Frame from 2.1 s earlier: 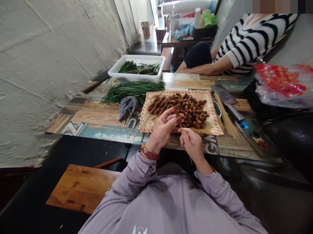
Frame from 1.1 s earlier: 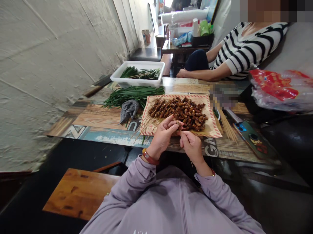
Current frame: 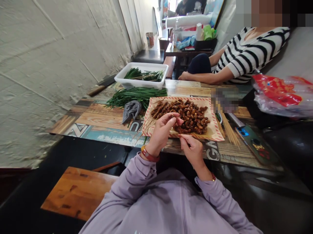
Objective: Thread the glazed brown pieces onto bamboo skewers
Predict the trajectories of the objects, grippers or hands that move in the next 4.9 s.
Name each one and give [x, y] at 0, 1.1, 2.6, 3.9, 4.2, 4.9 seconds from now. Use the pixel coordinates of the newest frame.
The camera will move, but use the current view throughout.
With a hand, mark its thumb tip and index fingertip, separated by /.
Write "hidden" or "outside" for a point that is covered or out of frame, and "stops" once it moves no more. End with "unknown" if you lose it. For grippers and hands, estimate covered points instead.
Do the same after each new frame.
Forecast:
glazed brown piece: [176, 126] [176, 127] [180, 130] [172, 123] [174, 123] [189, 125]
left hand: [176, 118]/[180, 116] [178, 118]/[182, 118] [181, 124]/[181, 123] [169, 117]/[173, 117] [172, 117]/[175, 118] [172, 119]/[174, 117]
right hand: [182, 138]/[177, 137] [182, 138]/[177, 137] [182, 138]/[180, 136] [179, 138]/[175, 138] [180, 138]/[176, 139] [190, 135]/[187, 134]

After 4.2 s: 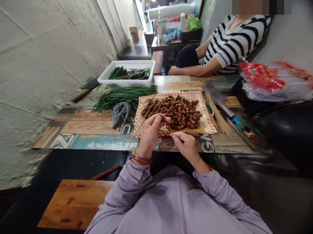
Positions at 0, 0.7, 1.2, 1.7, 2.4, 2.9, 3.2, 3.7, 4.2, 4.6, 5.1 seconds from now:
bamboo skewer: [175, 136] [184, 139] [183, 140] [182, 140] [182, 140] [181, 140] [181, 140] [182, 140] [185, 138] [184, 139] [182, 132]
glazed brown piece: [165, 122] [182, 122] [180, 122] [178, 123] [178, 123] [177, 123] [177, 123] [180, 123] [184, 121] [182, 122] [180, 122]
glazed brown piece: hidden hidden hidden [162, 115] [162, 114] [160, 113] [159, 113] [169, 106] [172, 103] [174, 97] hidden
left hand: [162, 116]/[165, 117] [163, 118]/[164, 116] [165, 120]/[166, 114] [164, 117]/[164, 115] [161, 118]/[162, 112] [157, 114]/[161, 114] [154, 112]/[161, 116] [170, 107]/[171, 104] [174, 108]/[172, 102] [174, 101]/[175, 98] [166, 80]/[168, 80]
right hand: [174, 136]/[170, 137] [183, 132]/[180, 131] [181, 133]/[178, 132] [180, 133]/[178, 132] [179, 134]/[177, 132] [179, 135]/[177, 133] [179, 134]/[177, 133] [181, 133]/[178, 132] [184, 132]/[181, 130] [184, 132]/[181, 131] [183, 132]/[178, 132]

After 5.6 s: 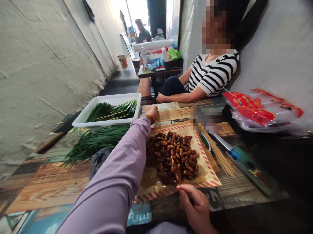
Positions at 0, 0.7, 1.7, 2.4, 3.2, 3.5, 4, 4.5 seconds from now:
bamboo skewer: [180, 187] [183, 193] [124, 230] [122, 196] [176, 201] [191, 211] [194, 210] [194, 212]
glazed brown piece: [178, 177] [179, 175] [118, 204] [110, 175] [168, 172] [184, 182] [183, 183] [183, 185]
left hand: [158, 113]/[159, 112] [155, 104]/[156, 100] [111, 119]/[118, 109] [107, 214]/[113, 186] [115, 211]/[114, 189] [127, 221]/[129, 201] [163, 184]/[169, 173] [166, 178]/[165, 170]
right hand: [181, 191]/[176, 191] [183, 196]/[179, 192] [120, 221]/[124, 208] [121, 199]/[124, 192] [171, 194]/[170, 184] [188, 201]/[184, 194] [188, 199]/[183, 196] [187, 202]/[182, 201]

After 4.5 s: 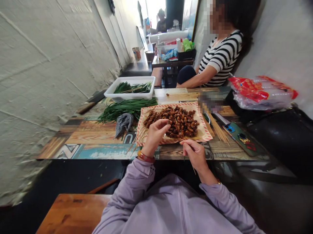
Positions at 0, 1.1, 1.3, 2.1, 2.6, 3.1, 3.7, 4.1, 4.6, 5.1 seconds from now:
bamboo skewer: [187, 150] [180, 148] stops
glazed brown piece: [182, 135] [174, 138] stops
glazed brown piece: [170, 123] [161, 125] [161, 126] [161, 126] [161, 126] [163, 126] [163, 126] stops
left hand: [171, 125]/[170, 123] [160, 121]/[161, 122] [161, 120]/[161, 122] [161, 120]/[161, 122] [161, 121]/[160, 123] [163, 122]/[161, 121] [165, 123]/[163, 122] [165, 123]/[163, 122] [165, 123]/[163, 122] [165, 123]/[165, 118]
right hand: [184, 144]/[180, 144] [178, 147]/[175, 145] [178, 147]/[175, 145] [178, 147]/[175, 145] [177, 147]/[174, 144] stops

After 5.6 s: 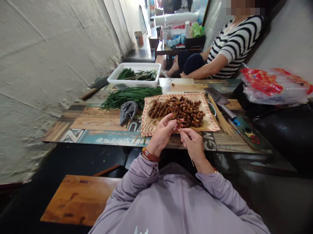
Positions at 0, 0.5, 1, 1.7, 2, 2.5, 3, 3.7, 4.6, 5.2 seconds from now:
glazed brown piece: [176, 121] [176, 122] [174, 123] [175, 123] [170, 119] [170, 120] [170, 119] [165, 116] [166, 118] [166, 119]
left hand: [177, 122]/[174, 115] [177, 123]/[172, 117] [177, 126]/[172, 119] [174, 122]/[170, 115] [167, 114]/[164, 109] [168, 116]/[165, 110] [165, 114]/[165, 111] [162, 110]/[162, 108] [162, 111]/[163, 107] [164, 113]/[165, 110]
right hand: [181, 132]/[178, 131] [179, 134]/[177, 132] [178, 133]/[177, 136] [179, 135]/[177, 136] [178, 136]/[176, 137] stops

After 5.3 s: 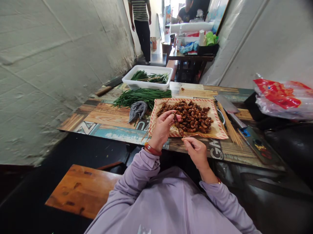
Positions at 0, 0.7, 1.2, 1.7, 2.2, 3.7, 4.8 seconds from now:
bamboo skewer: [185, 140] [185, 140] [185, 140] [185, 140] [185, 140] [187, 140] [175, 131]
glazed brown piece: [176, 121] [176, 121] [177, 121] [177, 121] [177, 122] [178, 118] [170, 102]
left hand: [175, 115]/[176, 112] [175, 114]/[176, 112] [176, 114]/[178, 113] [176, 114]/[178, 113] [177, 115]/[179, 114] [179, 118]/[175, 112] [168, 132]/[168, 127]
right hand: [185, 141]/[182, 141] [185, 141]/[182, 140] [185, 141]/[181, 140] [184, 140]/[183, 141] [185, 140]/[182, 140] [187, 139]/[183, 140] [172, 129]/[172, 133]

